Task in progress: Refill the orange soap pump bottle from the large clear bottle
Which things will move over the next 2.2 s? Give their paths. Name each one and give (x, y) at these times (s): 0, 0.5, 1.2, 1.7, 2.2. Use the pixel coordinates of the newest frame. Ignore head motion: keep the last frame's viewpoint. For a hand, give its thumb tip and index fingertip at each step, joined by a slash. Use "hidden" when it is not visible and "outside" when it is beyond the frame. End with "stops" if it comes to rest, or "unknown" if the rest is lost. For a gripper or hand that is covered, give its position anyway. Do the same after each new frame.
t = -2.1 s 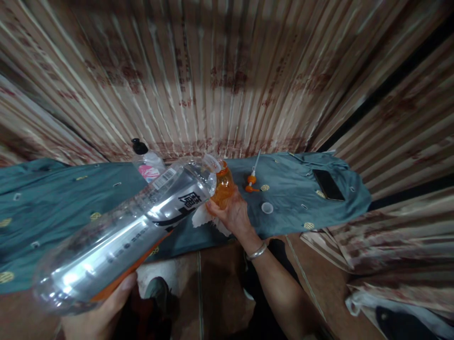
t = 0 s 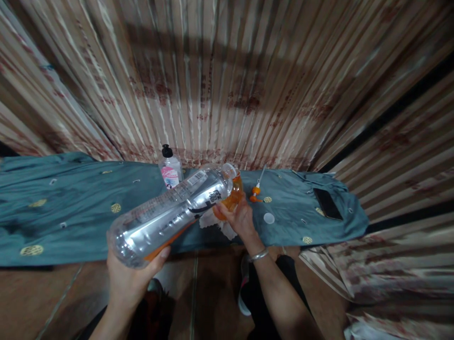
left hand: (170, 241)/(134, 219) (171, 242)/(135, 216) (168, 234)/(146, 207) unknown

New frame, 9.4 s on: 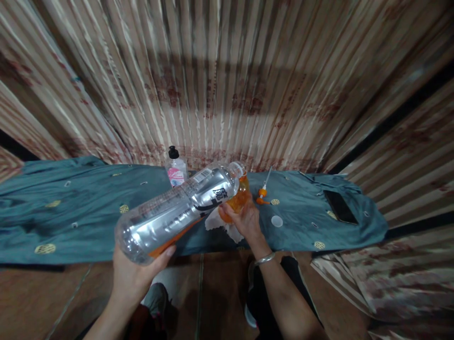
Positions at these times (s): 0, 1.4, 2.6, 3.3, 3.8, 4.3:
large clear bottle with silver label: (178, 212) (178, 221) (169, 223) (169, 221) (169, 220) (169, 217)
left hand: (174, 241)/(145, 214) (162, 248)/(140, 222) (160, 248)/(137, 226) unknown

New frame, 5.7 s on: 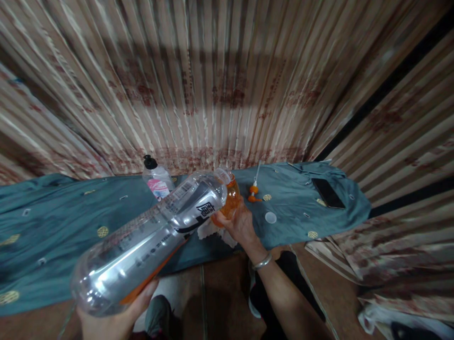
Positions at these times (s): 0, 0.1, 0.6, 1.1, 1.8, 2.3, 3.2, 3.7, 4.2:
left hand: (156, 268)/(118, 245) (155, 271)/(117, 248) (157, 271)/(117, 251) (155, 268)/(120, 250) (155, 272)/(120, 255) (157, 268)/(124, 245) (156, 270)/(120, 249) (155, 272)/(116, 250) (157, 269)/(120, 249)

